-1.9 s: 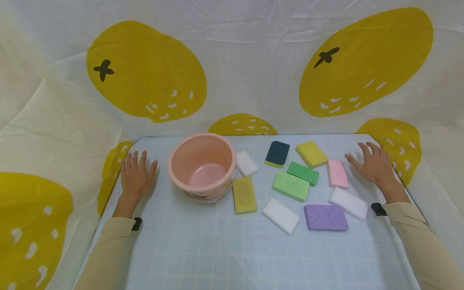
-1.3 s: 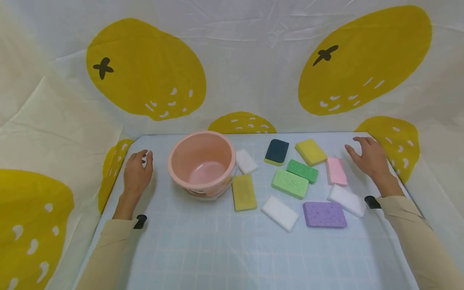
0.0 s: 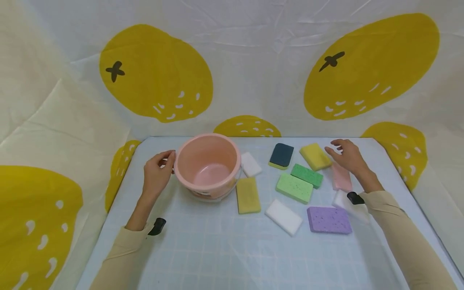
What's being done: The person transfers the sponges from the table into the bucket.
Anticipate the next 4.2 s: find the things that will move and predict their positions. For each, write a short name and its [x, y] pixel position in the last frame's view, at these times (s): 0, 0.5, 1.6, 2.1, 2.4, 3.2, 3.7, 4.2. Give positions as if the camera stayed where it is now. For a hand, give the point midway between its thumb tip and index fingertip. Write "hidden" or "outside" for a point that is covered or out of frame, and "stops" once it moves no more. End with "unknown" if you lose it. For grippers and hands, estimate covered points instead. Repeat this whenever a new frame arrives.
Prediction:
bright yellow sponge: [315, 157] [315, 157] [314, 156] [316, 156] [316, 152] [306, 144] [299, 138] [285, 131]
right hand: [331, 147] [322, 150] [320, 154] [322, 151] [323, 148] [314, 139] [307, 132] [293, 124]

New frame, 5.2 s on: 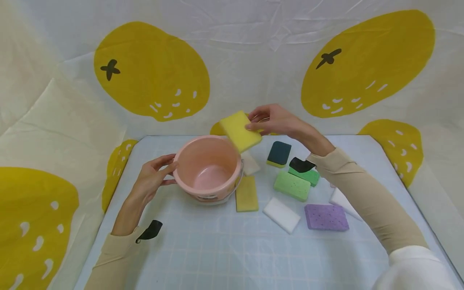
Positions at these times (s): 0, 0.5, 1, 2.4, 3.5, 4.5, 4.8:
bright yellow sponge: [241, 131] [220, 141] [207, 154] [207, 179] [211, 183] stops
right hand: [247, 124] [224, 133] [210, 146] [205, 177] [209, 157] [233, 135] [239, 136]

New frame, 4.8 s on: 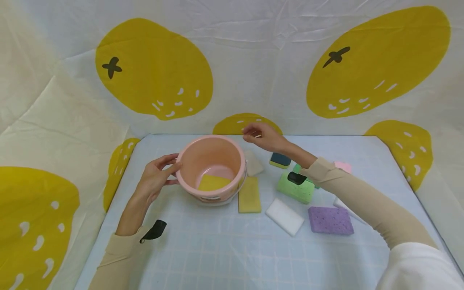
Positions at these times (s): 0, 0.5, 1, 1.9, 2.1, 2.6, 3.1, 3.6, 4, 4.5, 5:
white sponge: [253, 164] [253, 164] [253, 164] [252, 163] [253, 164] [255, 159] [257, 151] [258, 141] [255, 135] [240, 137] [225, 147]
right hand: [242, 136] [247, 145] [248, 154] [250, 160] [250, 157] [256, 151] [260, 143] [261, 133] [259, 127] [244, 127] [227, 138]

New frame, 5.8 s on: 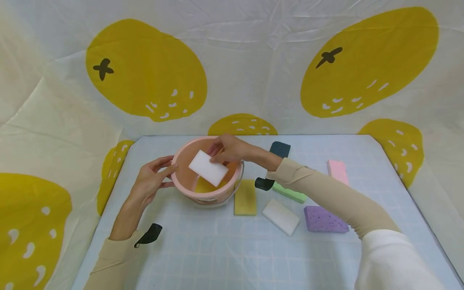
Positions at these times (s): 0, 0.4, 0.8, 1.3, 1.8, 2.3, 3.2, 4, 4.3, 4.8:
white sponge: [208, 168] [205, 176] [206, 182] [206, 184] stops
right hand: [208, 159] [203, 166] [203, 174] [205, 180] [203, 176] [205, 168] [219, 152] [240, 148] [247, 152] [252, 164]

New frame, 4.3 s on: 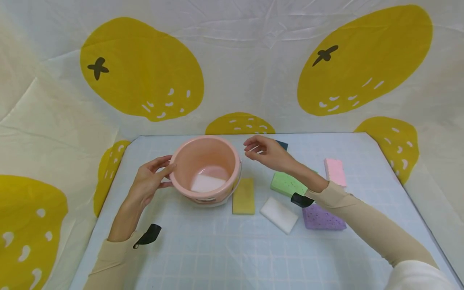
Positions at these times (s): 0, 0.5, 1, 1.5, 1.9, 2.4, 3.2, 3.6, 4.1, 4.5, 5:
mustard yellow sponge: [243, 197] [243, 197] [243, 197] [243, 197] [243, 196] [243, 196] [250, 191] [256, 186] [262, 180] [265, 172] [263, 162]
right hand: [244, 151] [249, 163] [254, 176] [254, 184] [251, 187] [250, 186] [258, 179] [265, 174] [271, 167] [274, 159] [271, 148]

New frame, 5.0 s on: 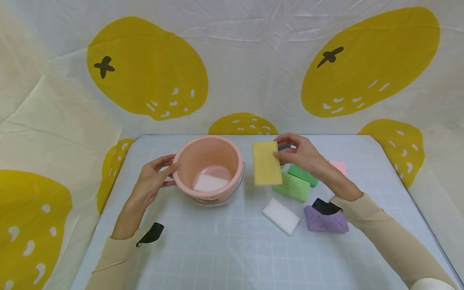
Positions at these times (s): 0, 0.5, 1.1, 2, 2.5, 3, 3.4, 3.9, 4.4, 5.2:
mustard yellow sponge: [267, 163] [254, 155] [237, 150] [219, 153] [214, 160] [215, 166] [215, 169] [215, 170] stops
right hand: [274, 149] [260, 139] [241, 132] [218, 136] [209, 145] [205, 152] [204, 155] [206, 164] [206, 166] [213, 149]

